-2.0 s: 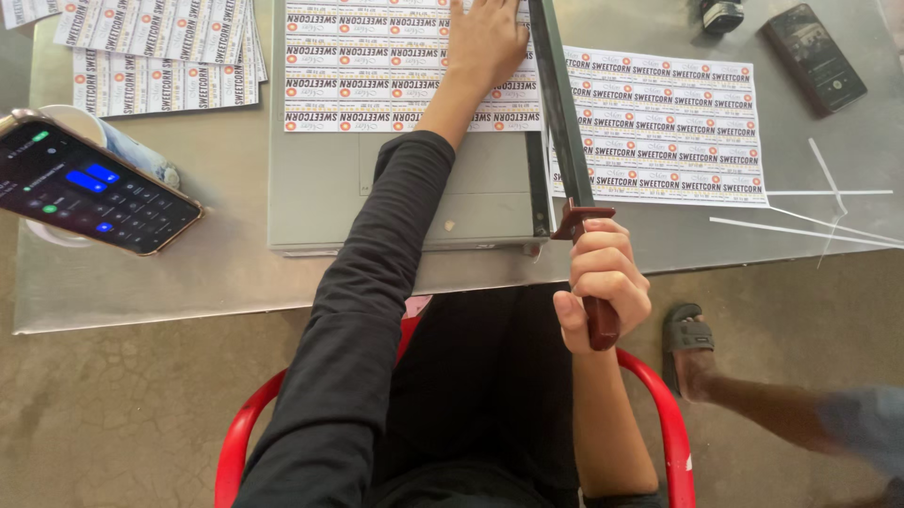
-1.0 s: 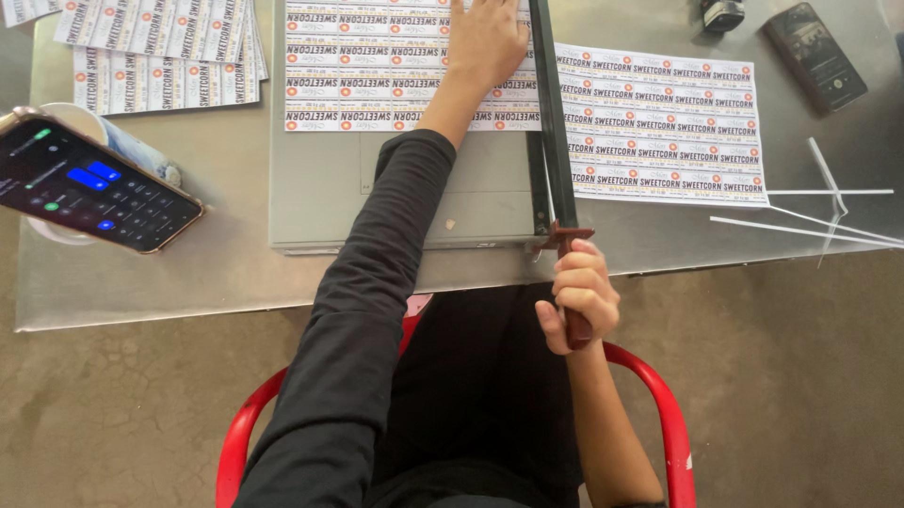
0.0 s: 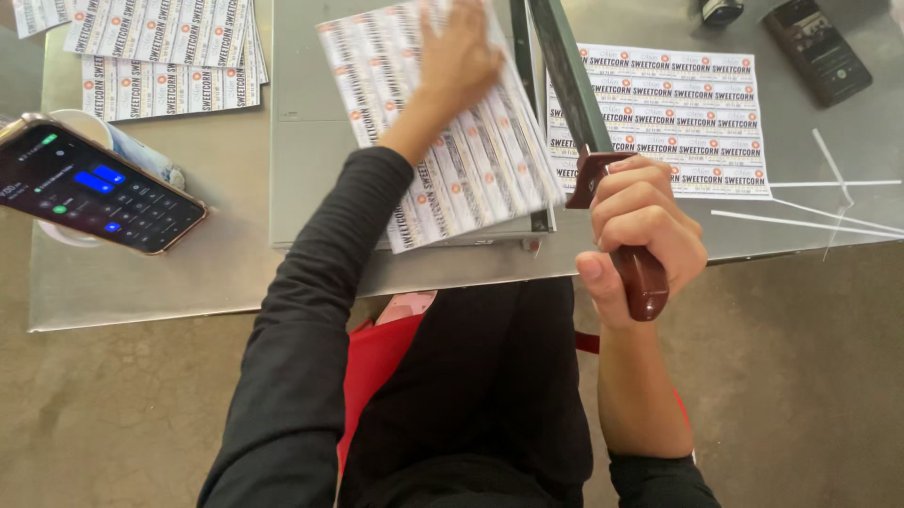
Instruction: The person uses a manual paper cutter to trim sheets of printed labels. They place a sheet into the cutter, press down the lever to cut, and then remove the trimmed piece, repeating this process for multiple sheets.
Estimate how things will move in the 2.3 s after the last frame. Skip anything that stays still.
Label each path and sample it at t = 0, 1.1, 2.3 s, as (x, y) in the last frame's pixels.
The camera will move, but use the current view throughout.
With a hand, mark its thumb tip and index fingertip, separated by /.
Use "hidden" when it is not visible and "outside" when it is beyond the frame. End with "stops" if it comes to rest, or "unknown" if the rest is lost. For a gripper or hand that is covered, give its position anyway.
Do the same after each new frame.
paper cutter lever with red-brown handle: (589, 130) (582, 128) (567, 158)
sheet of Sweetcorn labels: (441, 116) (459, 93) (458, 93)
left hand: (496, 41)/outside (516, 34)/(512, 18) (520, 32)/(508, 30)
right hand: (578, 256)/(605, 242) (571, 242)/(601, 231) (549, 278)/(577, 277)

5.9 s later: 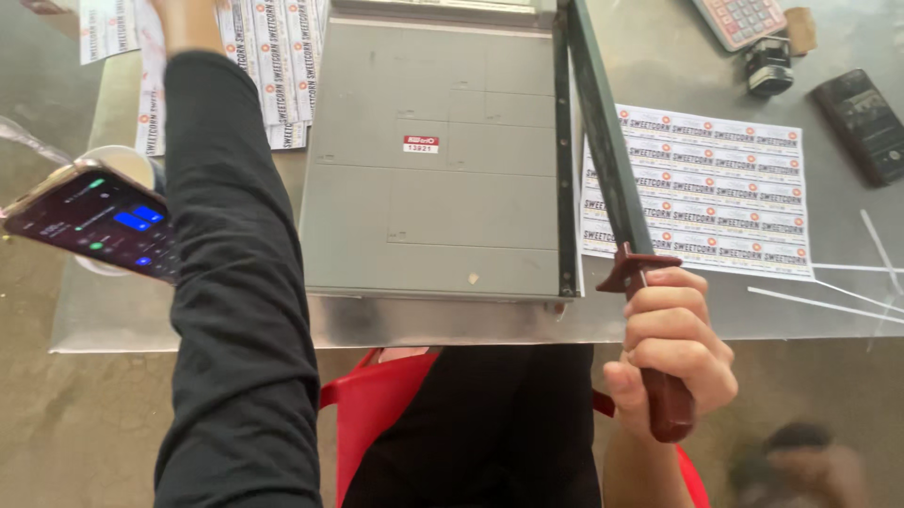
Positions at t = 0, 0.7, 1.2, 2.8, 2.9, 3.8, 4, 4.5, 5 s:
paper cutter lever with red-brown handle: (621, 205) (624, 202) (624, 202) (649, 220) (650, 220) (631, 246) (627, 248) (616, 248) (608, 248)
sheet of Sweetcorn labels: (698, 190) (695, 198) (633, 268) hidden (435, 89) stops
right hand: (605, 371)/(635, 347) (668, 235)/(670, 227) (589, 314)/(592, 322) (692, 350)/(695, 321) (694, 350)/(697, 321) (633, 359)/(647, 348) (621, 358)/(640, 351) (603, 358)/(617, 355) (584, 358)/(603, 360)

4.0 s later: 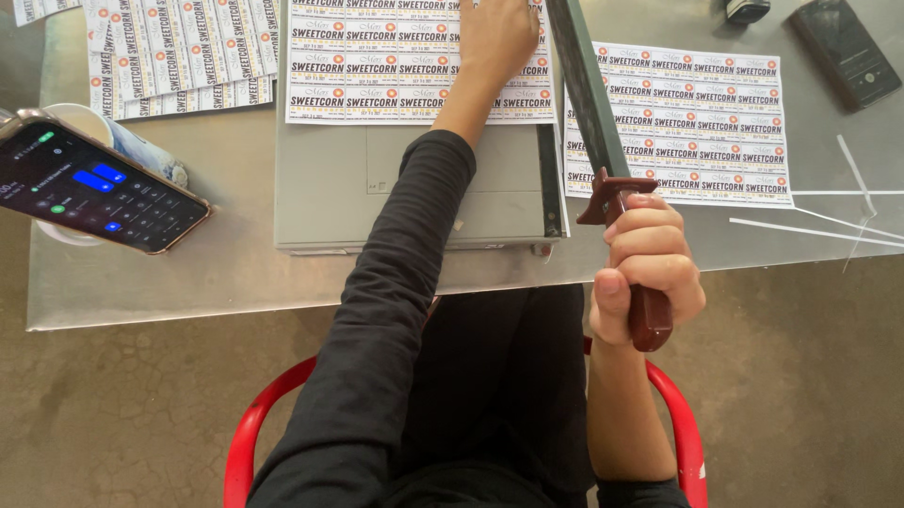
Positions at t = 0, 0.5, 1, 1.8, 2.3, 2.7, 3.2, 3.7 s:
paper cutter lever with red-brown handle: (606, 152) (596, 159) (589, 164) (577, 164) (575, 172) (646, 155) (629, 142) (618, 138)
sheet of Sweetcorn labels: (420, 42) (421, 42) (420, 42) (417, 44) (411, 37) (443, 125) (447, 81) (458, 76)
left hand: (530, 8)/(521, 10) (533, 7)/(519, 14) (532, 9)/(518, 13) (531, 9)/(518, 13) (534, 4)/outside (525, 158)/(518, 87) (529, 21)/outside (531, 11)/outside
right hand: (604, 271)/(624, 268) (588, 279)/(603, 279) (571, 286)/(591, 288) (558, 290)/(575, 294) (555, 299)/(568, 300) (652, 267)/(662, 261) (629, 249)/(645, 251) (625, 243)/(640, 246)

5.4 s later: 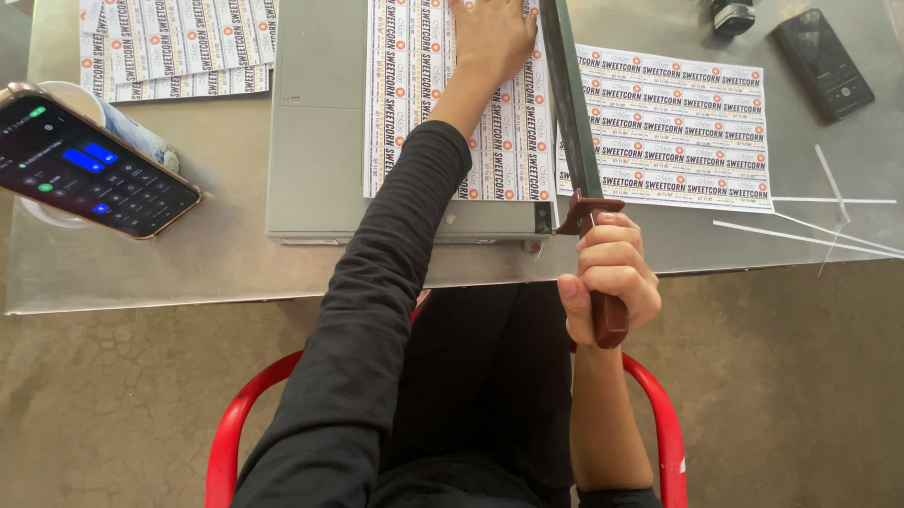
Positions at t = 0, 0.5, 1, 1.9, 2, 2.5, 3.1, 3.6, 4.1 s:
paper cutter lever with red-brown handle: (582, 162) (568, 165) (564, 166) (560, 163) (581, 154) (629, 138) (621, 131) (623, 121) (612, 133)
sheet of Sweetcorn labels: hidden (458, 80) (456, 79) (453, 77) (444, 77) (409, 71) (409, 40) (419, 42) (421, 45)
right hand: (564, 273)/(582, 281) (551, 287)/(568, 289) (546, 286)/(562, 291) (547, 287)/(559, 288) (578, 271)/(590, 267) (637, 246)/(648, 248) (618, 238)/(635, 244) (625, 227)/(641, 234) (613, 236)/(631, 241)

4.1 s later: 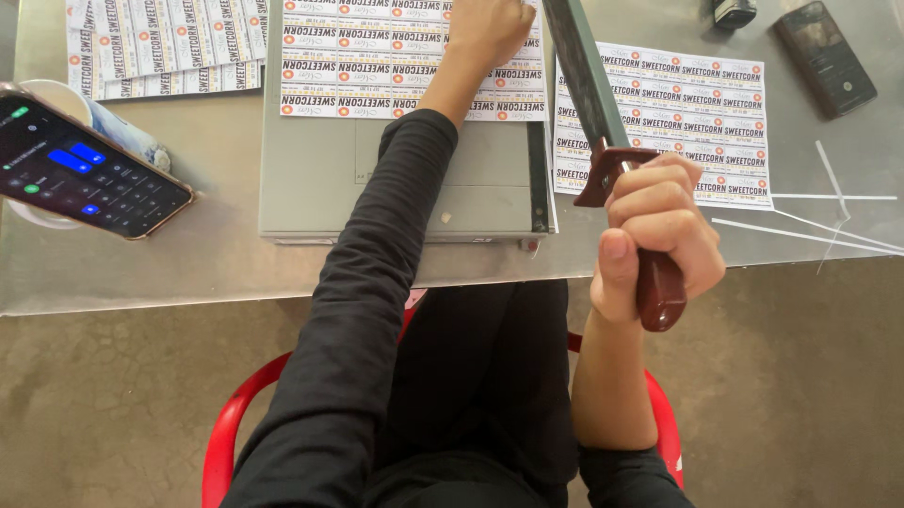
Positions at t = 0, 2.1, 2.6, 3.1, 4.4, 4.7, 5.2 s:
paper cutter lever with red-brown handle: (603, 127) (560, 168) (604, 129) (600, 135) (589, 146) (576, 160) (570, 164)
sheet of Sweetcorn labels: (414, 38) hidden (397, 76) (419, 77) (453, 81) stops
right hand: (604, 231)/(622, 236) (539, 282)/(554, 289) (606, 239)/(621, 237) (612, 233)/(625, 239) (581, 245)/(597, 251) (557, 262)/(577, 268) (549, 274)/(567, 281)

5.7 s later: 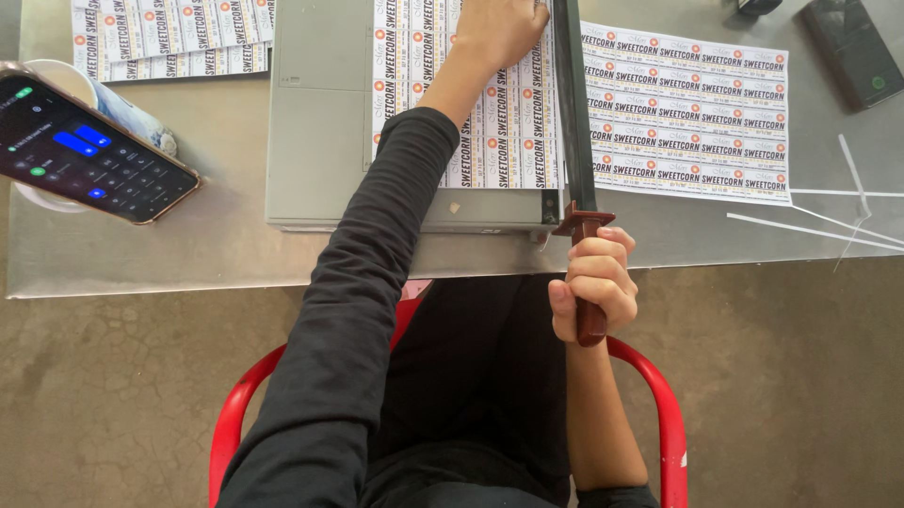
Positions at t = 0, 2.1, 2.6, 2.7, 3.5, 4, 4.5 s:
paper cutter lever with red-brown handle: (579, 158) (603, 126) (609, 129) stops
sheet of Sweetcorn labels: (468, 66) hidden outside outside outside stops
sheet of Sweetcorn labels: (682, 113) (682, 113) (682, 113) (682, 113) (709, 115) (707, 122) (594, 189)
right hand: (553, 280)/(571, 287) (584, 259)/(603, 264) (581, 263)/(662, 226) (610, 221)/(687, 182) (674, 159)/(683, 162) (699, 167)/(706, 166) (535, 270)/(524, 268)

